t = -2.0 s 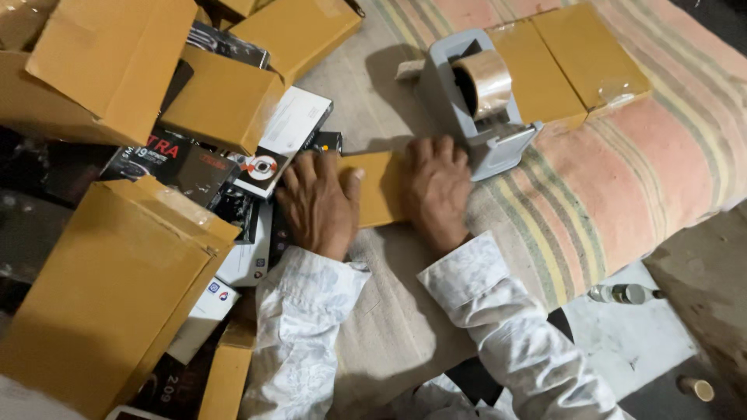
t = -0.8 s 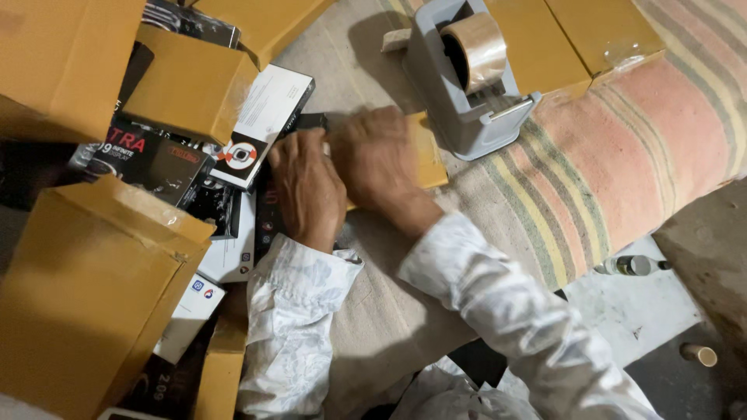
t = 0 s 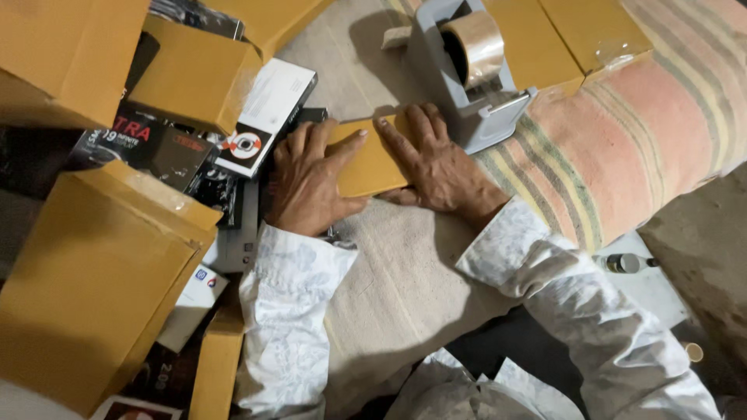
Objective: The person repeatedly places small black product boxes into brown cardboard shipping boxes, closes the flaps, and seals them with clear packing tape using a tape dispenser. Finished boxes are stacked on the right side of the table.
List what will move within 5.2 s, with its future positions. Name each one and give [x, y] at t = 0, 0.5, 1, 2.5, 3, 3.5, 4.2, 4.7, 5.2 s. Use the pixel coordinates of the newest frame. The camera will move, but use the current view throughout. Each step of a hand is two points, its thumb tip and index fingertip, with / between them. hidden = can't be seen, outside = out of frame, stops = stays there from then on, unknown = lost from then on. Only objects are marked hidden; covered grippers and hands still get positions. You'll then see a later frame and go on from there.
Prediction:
small brown cardboard shipping box: [369, 157] [358, 173] [367, 173] [369, 171] [368, 173] [365, 171] [441, 152] [572, 25] [560, 38]
left hand: [363, 208]/[363, 135] [356, 155]/[331, 142] [357, 160]/[350, 141] [352, 150]/[322, 154] [345, 157]/[324, 147] [381, 201]/[336, 134] [292, 172]/[309, 130] [366, 203]/[357, 202] [313, 158]/[298, 201]
right hand: [379, 196]/[383, 120] [366, 152]/[378, 125] [369, 138]/[379, 129] [384, 133]/[399, 122] [380, 142]/[402, 123] [372, 142]/[397, 116] [484, 249]/[500, 131] [510, 57]/[528, 29] [349, 153]/[342, 125]

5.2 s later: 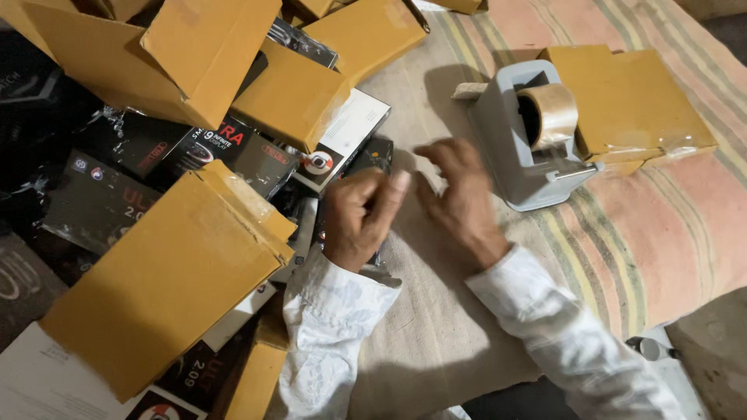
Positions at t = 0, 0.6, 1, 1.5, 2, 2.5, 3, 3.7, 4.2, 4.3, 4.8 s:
black smartwatch box with white back: [342, 138] [368, 131] [434, 164] [413, 182] [416, 185] [392, 218] [392, 218] [392, 218] [409, 168] [406, 165] [665, 172]
small brown cardboard shipping box: [257, 376] [257, 376] [257, 376] [257, 376] outside [485, 137] [459, 178] [417, 231] [380, 209] [383, 209] [404, 233]
left hand: [402, 178]/[375, 213] [334, 204]/[346, 192] [437, 222]/[398, 146] [389, 209]/[390, 158] [423, 231]/[399, 159] [381, 166]/[385, 152] [375, 164]/[384, 150] [437, 224]/[441, 175] [342, 140]/[351, 136] [344, 138]/[353, 141] [432, 155]/[409, 164]
right hand: [420, 178]/[420, 151] [394, 159]/[375, 135] [443, 167]/[431, 173] [325, 291]/[334, 255] [304, 384]/[273, 367] [442, 211]/[438, 190] [543, 167]/[609, 133] [487, 203]/[461, 213] [415, 183]/[459, 152] [411, 187]/[450, 160] [734, 240]/outside

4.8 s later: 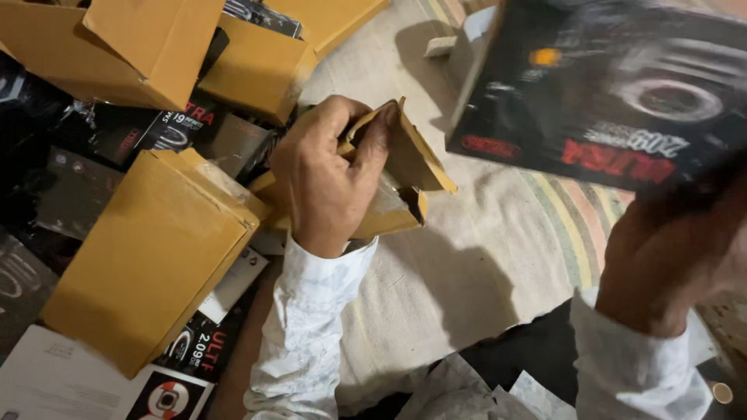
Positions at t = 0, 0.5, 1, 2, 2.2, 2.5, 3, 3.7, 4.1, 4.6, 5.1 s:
black smartwatch box with white back: [619, 99] [569, 162] [575, 282] [526, 315] [588, 205] [552, 148] [526, 171] [399, 178] [436, 119] [425, 145] [472, 152]
small brown cardboard shipping box: [368, 192] [362, 207] [368, 202] [366, 203] [367, 203] [362, 210] [365, 214] [388, 189] [421, 151] [423, 160] [449, 167]
left hand: [386, 110]/[366, 123] [387, 119]/[370, 133] [395, 120]/[379, 135] [395, 128]/[383, 117] [401, 128]/[387, 120] [397, 125]/[386, 121] [402, 111]/[385, 137] [316, 118]/[326, 116] [389, 129]/[352, 101] [397, 140]/[361, 110] [433, 142]/[419, 121]
right hand: [694, 161]/[711, 143] [680, 197]/[671, 199] [618, 184]/[586, 162] [537, 270]/[516, 230] [716, 181]/[742, 142] [655, 177]/[692, 145] [639, 173]/[666, 145] [416, 222]/[485, 137] [472, 134]/[507, 90] [463, 124]/[481, 62] [468, 165]/[490, 138]

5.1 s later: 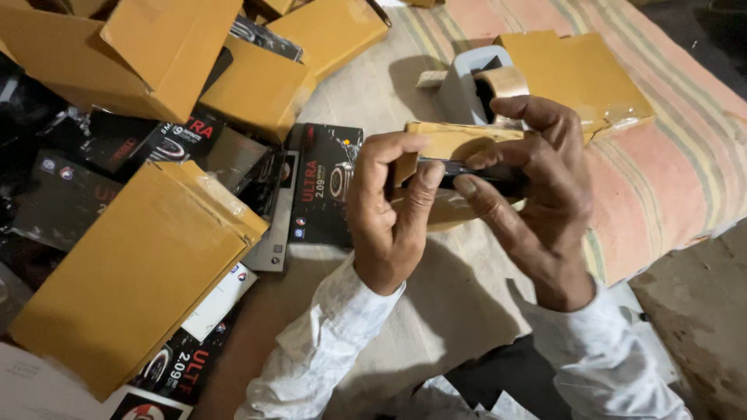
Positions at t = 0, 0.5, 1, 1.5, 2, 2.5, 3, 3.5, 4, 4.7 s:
black smartwatch box with white back: [467, 175] [464, 190] [460, 183] [434, 180] [444, 190] [443, 180] hidden hidden hidden hidden
small brown cardboard shipping box: [449, 187] [460, 197] [454, 191] [431, 188] [444, 199] [441, 192] [443, 195] [442, 190] [437, 189] [450, 192]
left hand: [431, 164]/[418, 145] [418, 177]/[430, 158] [404, 170]/[435, 134] [398, 161]/[403, 159] [396, 166]/[423, 153] [409, 165]/[403, 124] [407, 163]/[424, 158] [416, 156]/[425, 154] [428, 174]/[437, 160] [459, 222]/[492, 166]
right hand: [462, 186]/[482, 162] [479, 197]/[493, 142] [465, 195]/[478, 166] [435, 231]/[443, 177] [520, 204]/[516, 147] [495, 169]/[494, 138] [491, 169]/[485, 164] [490, 160]/[481, 157] [485, 171]/[479, 164] [513, 192]/[518, 193]

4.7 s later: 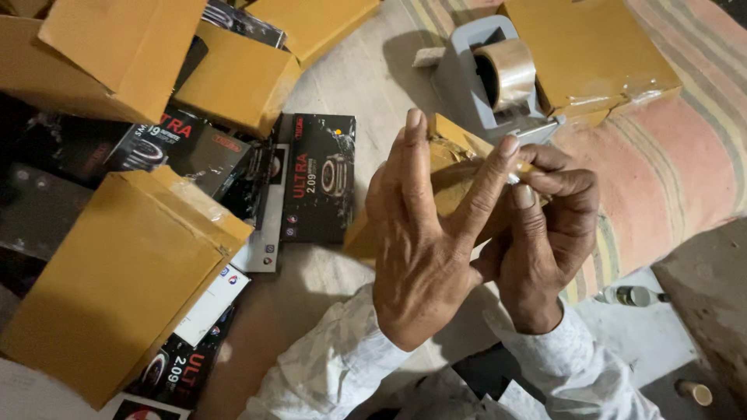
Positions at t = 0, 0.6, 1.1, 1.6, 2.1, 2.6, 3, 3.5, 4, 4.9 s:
small brown cardboard shipping box: [449, 187] [362, 194] [409, 163] [404, 167] [403, 166] [378, 196] [365, 241] [362, 233] [397, 211] [415, 211]
strip of clear packing tape: hidden hidden hidden [532, 122] [532, 153] [527, 221] [422, 229] [429, 218] [401, 176] [414, 202]
left hand: [460, 217]/[499, 162] [409, 234]/[433, 156] [459, 205]/[472, 143] [451, 200]/[463, 150] [452, 206]/[468, 145] [425, 242]/[449, 178] [409, 281]/[419, 197] [425, 264]/[412, 160] [432, 237]/[361, 143] [395, 193]/[369, 188]
right hand: [521, 187]/[528, 188] [519, 171]/[522, 168] [529, 105]/[542, 124] [551, 124]/[555, 147] [535, 151]/[534, 168] [531, 213]/[537, 225] [431, 227]/[431, 216] [440, 235]/[474, 151] [435, 195]/[436, 147] [441, 187]/[463, 170]

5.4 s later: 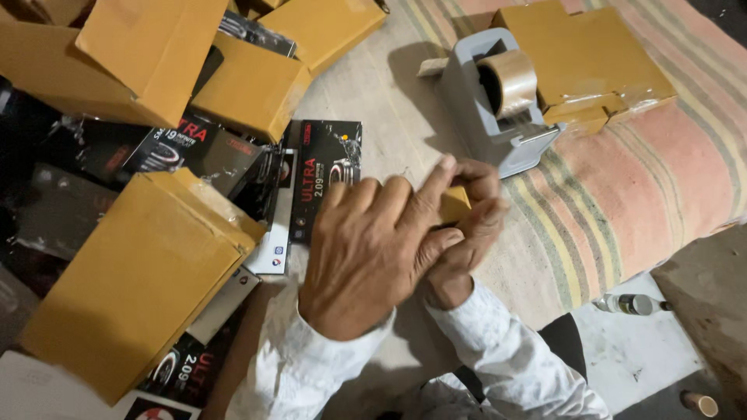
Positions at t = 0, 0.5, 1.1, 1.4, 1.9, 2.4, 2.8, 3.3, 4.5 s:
small brown cardboard shipping box: [432, 212] [372, 204] [382, 188] [388, 191] [392, 189] [391, 191] [392, 192] [397, 204] [411, 195]
left hand: [448, 228]/[431, 163] [375, 171]/[342, 132] [335, 138]/[333, 143] [381, 164]/[354, 151] [379, 168]/[364, 158] [395, 195]/[378, 145] [389, 235]/[384, 159] [381, 182]/[366, 138] [406, 189]/[388, 149]
right hand: [494, 204]/[449, 181] [413, 147]/[411, 168] [443, 148]/[450, 153] [409, 162]/[434, 145] [403, 161]/[435, 154] [412, 172]/[427, 142] [408, 234]/[416, 166] [415, 172]/[424, 139] [419, 172]/[434, 143]

